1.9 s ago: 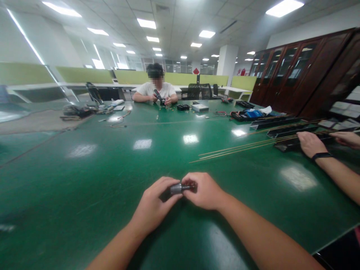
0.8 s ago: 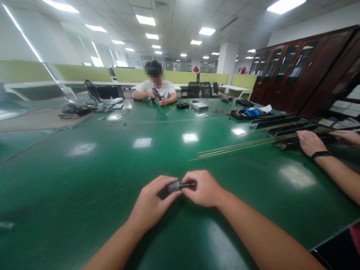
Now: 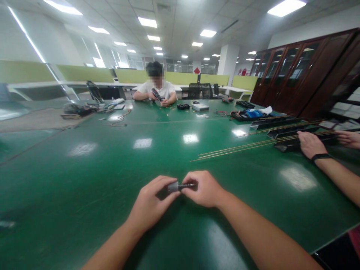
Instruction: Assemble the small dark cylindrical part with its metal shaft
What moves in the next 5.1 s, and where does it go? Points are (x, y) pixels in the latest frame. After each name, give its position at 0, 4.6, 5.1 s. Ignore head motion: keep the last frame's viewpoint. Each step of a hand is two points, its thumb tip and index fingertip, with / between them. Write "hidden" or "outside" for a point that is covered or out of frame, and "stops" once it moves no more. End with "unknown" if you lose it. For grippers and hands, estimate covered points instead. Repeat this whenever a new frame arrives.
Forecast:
right hand: (184, 191)/(184, 188) (174, 207)/(177, 199) (175, 207)/(177, 199)

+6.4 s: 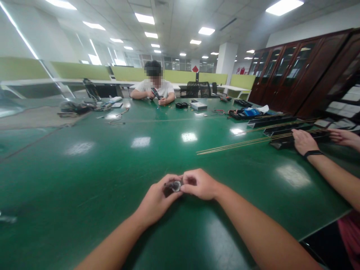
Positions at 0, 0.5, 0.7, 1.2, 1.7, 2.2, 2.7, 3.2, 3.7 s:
small dark cylindrical part with metal shaft: (175, 186) (172, 180) (172, 180) (167, 181) (173, 181) stops
left hand: (181, 190)/(182, 182) (180, 186)/(178, 178) (179, 185)/(176, 177) (176, 184)/(172, 177) (177, 186)/(177, 177) (177, 188)/(175, 181) (177, 187)/(176, 181) (177, 188)/(175, 180) (176, 186)/(174, 178)
right hand: (181, 190)/(188, 189) (179, 184)/(185, 187) (179, 184)/(184, 187) (181, 184)/(179, 185) (182, 187)/(177, 178) (183, 186)/(179, 181) stops

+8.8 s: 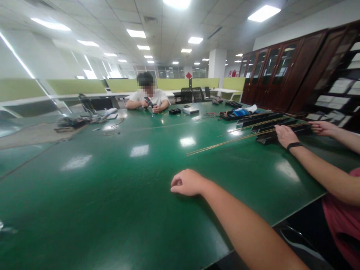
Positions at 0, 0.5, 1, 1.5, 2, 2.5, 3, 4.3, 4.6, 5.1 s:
small dark cylindrical part with metal shaft: hidden hidden (114, 188) (163, 185) (164, 183) (164, 182) (165, 182) (164, 181) (163, 181) (161, 179)
right hand: (171, 191)/(171, 189) (171, 192)/(171, 189) (172, 191)/(172, 187) (169, 197)/(173, 188) (168, 198)/(170, 191) (173, 186)/(171, 181) (174, 183)/(169, 179) (172, 184)/(172, 182) (172, 182)/(173, 181) (173, 181)/(174, 179)

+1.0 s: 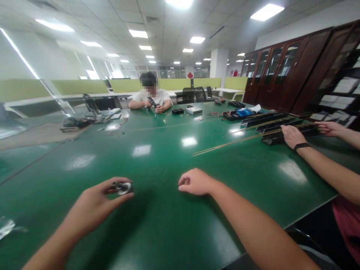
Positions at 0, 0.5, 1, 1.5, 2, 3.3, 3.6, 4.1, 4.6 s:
small dark cylindrical part with metal shaft: (123, 187) (170, 184) (171, 183) (171, 182) (172, 182) (172, 181) (171, 180) (169, 179) (162, 175)
left hand: (133, 194)/(128, 185) (176, 189)/(176, 182) (177, 187)/(176, 181) (174, 185)/(176, 177) (175, 186)/(175, 179) (174, 185)/(175, 177) (173, 183)/(174, 176) (171, 182)/(172, 175) (166, 178)/(164, 172)
right hand: (179, 190)/(179, 187) (178, 196)/(181, 188) (177, 198)/(178, 191) (181, 186)/(179, 181) (182, 183)/(177, 179) (180, 184)/(180, 182) (180, 182)/(180, 181) (181, 180)/(182, 179) (183, 178)/(184, 177)

